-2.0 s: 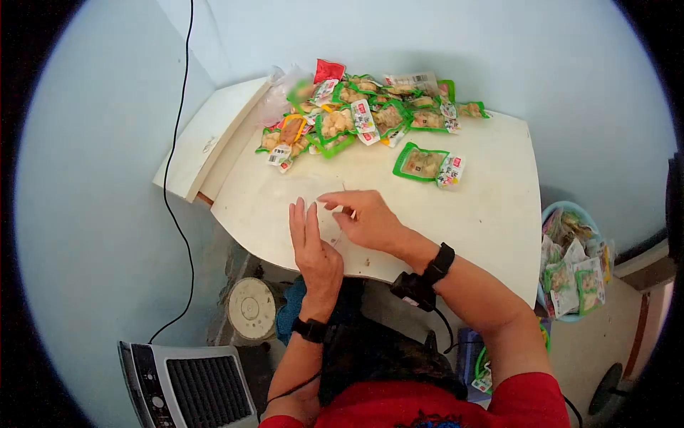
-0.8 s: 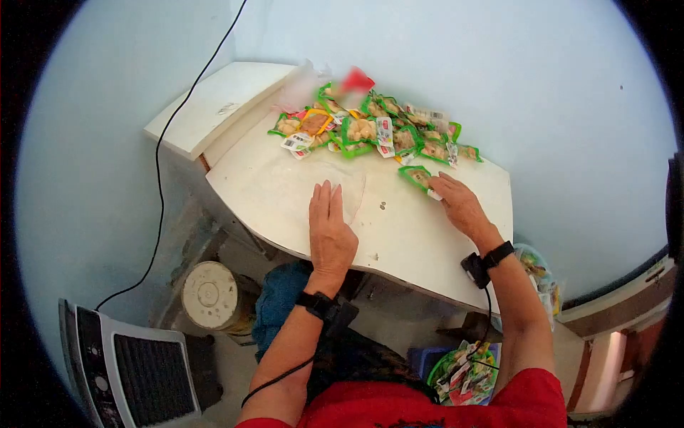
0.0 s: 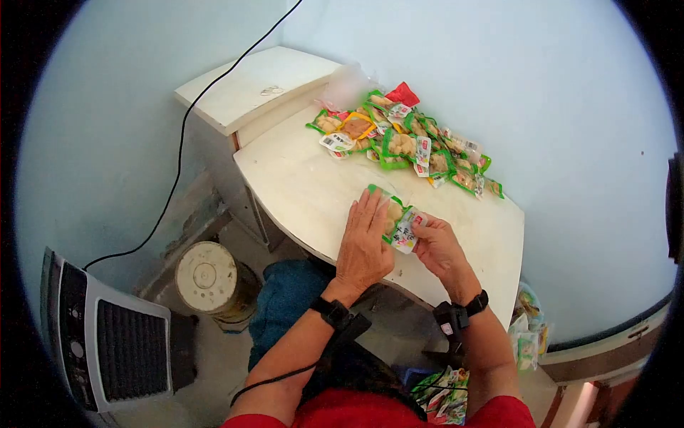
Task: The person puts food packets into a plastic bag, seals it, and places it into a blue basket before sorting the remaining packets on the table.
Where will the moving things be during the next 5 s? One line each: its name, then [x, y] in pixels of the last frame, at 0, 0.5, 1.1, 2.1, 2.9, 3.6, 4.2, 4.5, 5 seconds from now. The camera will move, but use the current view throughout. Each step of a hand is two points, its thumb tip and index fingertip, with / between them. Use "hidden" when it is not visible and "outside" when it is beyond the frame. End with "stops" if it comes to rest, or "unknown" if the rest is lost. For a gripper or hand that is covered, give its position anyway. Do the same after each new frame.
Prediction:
clear zip bag: [347, 193] [347, 197] [341, 201] [352, 202] [349, 206] [343, 202] [341, 197] stops
green-edged food packet: [393, 218] [337, 196] [320, 203] stops
green-edged food packet: [467, 181] [467, 181] [467, 181] [466, 183] [445, 231] [394, 222] [352, 190] [343, 182] [340, 179]
left hand: [380, 239]/[384, 199] [399, 240]/[386, 203] [393, 235]/[381, 199] [389, 227]/[382, 201] [374, 232]/[383, 201] [374, 238]/[388, 203] [378, 235]/[388, 204] [378, 234]/[387, 202] [380, 229]/[386, 201]
right hand: [412, 220]/[402, 215] [369, 204]/[359, 203] [360, 215]/[352, 217] [470, 199]/[467, 180] [463, 226]/[453, 224] [412, 211]/[397, 209] [376, 198]/[366, 193] [380, 189]/[362, 184] [383, 192]/[360, 183]

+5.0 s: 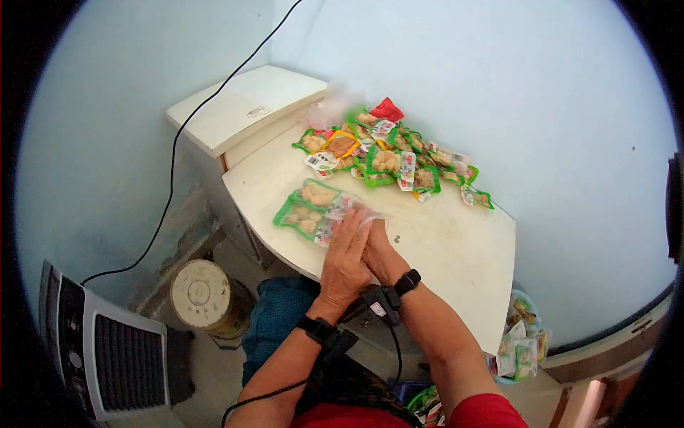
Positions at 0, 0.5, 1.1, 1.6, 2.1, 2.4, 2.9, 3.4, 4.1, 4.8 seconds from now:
white and pink food packet: [449, 158] [449, 158] [450, 158] [456, 152] [431, 243] [432, 243] [430, 242] [390, 244] [317, 215] [311, 216]
left hand: [363, 246]/[368, 219] [352, 256]/[366, 218] [352, 255]/[365, 219] [350, 254]/[365, 217] [351, 254]/[363, 217] [351, 255]/[364, 217] [355, 256]/[364, 216] [358, 258]/[367, 218] [383, 263]/[366, 222] [374, 256]/[359, 218]
right hand: [366, 209]/[344, 201] [385, 215]/[378, 217] [460, 166]/[467, 162] [468, 156]/[468, 160] [455, 263]/[450, 256] [449, 253]/[459, 236] [450, 260]/[447, 248] [411, 255]/[406, 242] [355, 224]/[350, 220] [350, 235]/[345, 239]

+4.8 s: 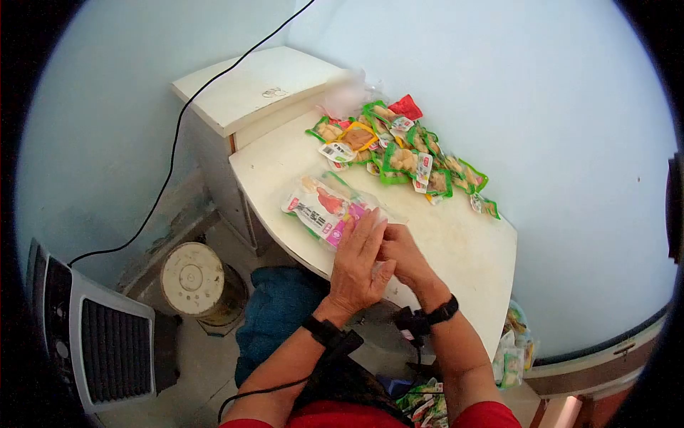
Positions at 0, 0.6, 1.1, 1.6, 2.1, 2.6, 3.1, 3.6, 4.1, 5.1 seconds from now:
clear zip bag: [338, 210] [331, 207] [331, 209] [339, 212] [341, 211] [341, 213] [351, 217] [358, 221] [358, 221] [352, 215]
yellow-edged food packet: [349, 142] [349, 142] [360, 157] [371, 184] [365, 181] [407, 186] [473, 266] [425, 277] [395, 247] [354, 200]
left hand: [395, 260]/[381, 219] [382, 252]/[378, 221] [378, 249]/[376, 219] [379, 248]/[378, 220] [378, 247]/[379, 219] [374, 248]/[381, 221] [364, 258]/[385, 226] [365, 273]/[393, 236] [377, 271]/[399, 238] [371, 279]/[398, 246]
right hand: [366, 235]/[360, 237] [358, 156]/[354, 152] [376, 153]/[381, 159] [409, 200]/[411, 206] [370, 206]/[388, 197] [414, 185]/[415, 185] [484, 261]/[484, 262] [435, 274]/[423, 264] [408, 258]/[402, 244] [391, 225]/[366, 214]

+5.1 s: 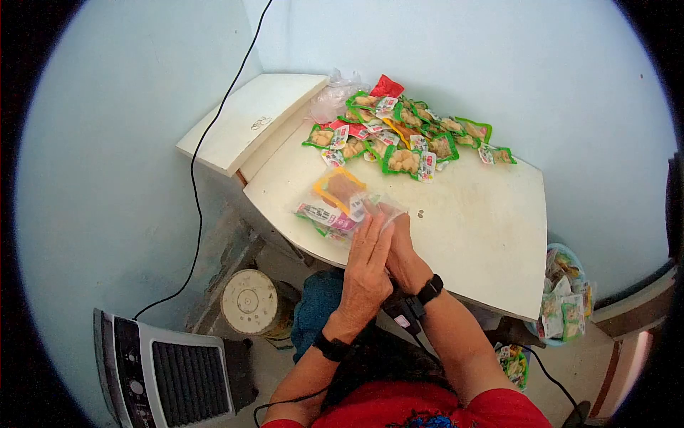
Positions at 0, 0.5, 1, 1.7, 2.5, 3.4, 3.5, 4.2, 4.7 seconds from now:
clear zip bag: [347, 207] [352, 213] [358, 218] [354, 217] [311, 359] stops
left hand: [377, 259]/[390, 223] [364, 270]/[363, 239] [360, 280]/[360, 250] [343, 263]/[344, 252] [257, 346]/[261, 340] [311, 362]/[300, 340] [309, 356]/[301, 345] [300, 355]/[296, 346] [293, 347]/[288, 345]
right hand: [390, 204]/[366, 201] [379, 217]/[369, 218] [419, 224]/[419, 213] [410, 221]/[410, 210] [348, 331]/[351, 328] [340, 353]/[345, 349] [344, 353]/[349, 349] [335, 350]/[336, 345] [339, 341]/[340, 338]

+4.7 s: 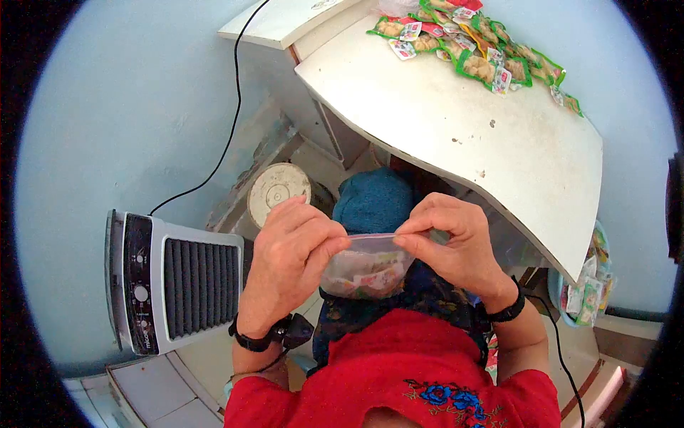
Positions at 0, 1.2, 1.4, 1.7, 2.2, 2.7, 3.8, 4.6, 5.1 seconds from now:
clear zip bag: [366, 264] [361, 291] [362, 291] [360, 290] [322, 278] [330, 295] [618, 255] [593, 256] hidden
left hand: [341, 240]/[335, 236] [349, 298]/[343, 278] [354, 300]/[345, 284] [343, 299]/[331, 288] [325, 236]/[318, 248] [350, 275]/[346, 281] [443, 142]/[440, 157] [373, 81]/[366, 76] [373, 84]/[356, 68]
right hand: [401, 239]/[403, 235] [385, 302]/[385, 295] [385, 301]/[388, 292] [385, 302]/[372, 244] [375, 314]/[370, 300] [384, 306]/[374, 275] [628, 273]/[625, 268] [617, 212]/[623, 212] [484, 15]/[493, 15]

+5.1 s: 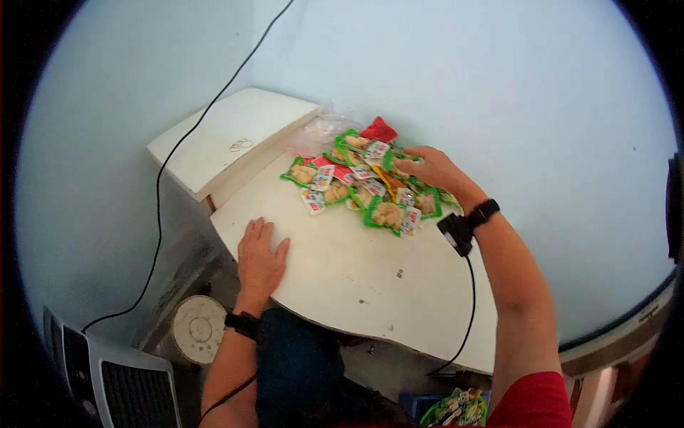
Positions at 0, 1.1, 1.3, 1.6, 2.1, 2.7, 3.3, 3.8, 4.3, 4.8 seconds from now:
bunch of green food packets: [397, 165] [376, 194] [384, 207] [392, 217] hidden hidden hidden [405, 233] stops
green-edged food packet: [308, 174] [308, 174] [308, 174] [308, 174] [308, 174] [300, 183] [307, 210] stops
red food packet: [348, 175] [353, 200] [360, 217] [368, 235] [391, 279] stops
red food packet: [322, 164] [322, 164] [322, 164] [322, 164] [316, 168] [315, 171] [338, 198] [346, 212] stops
green-edged food packet: [325, 197] [325, 197] [325, 197] [325, 197] [325, 197] [328, 198] [349, 234] [356, 247] stops
empty clear zip bag: [323, 133] [323, 133] [323, 133] [323, 133] [323, 133] [321, 137] [347, 159] [345, 161] [419, 163] [416, 261]
left hand: [284, 244]/[268, 226] [286, 244]/[269, 226] [286, 245]/[270, 227] [286, 243]/[269, 225] [285, 243]/[268, 225] [285, 243]/[269, 225] [285, 243]/[269, 226] [286, 243]/[269, 215] [286, 245]/[293, 225] [306, 268]/[315, 262]
right hand: [396, 163]/[406, 154] [379, 212]/[383, 189] [389, 228]/[392, 203] [398, 244]/[393, 207] [313, 174]/[332, 170] [303, 177]/[304, 167] [344, 219]/[338, 193] [364, 190]/[367, 175] [464, 164]/[452, 163] [480, 274]/[470, 267]

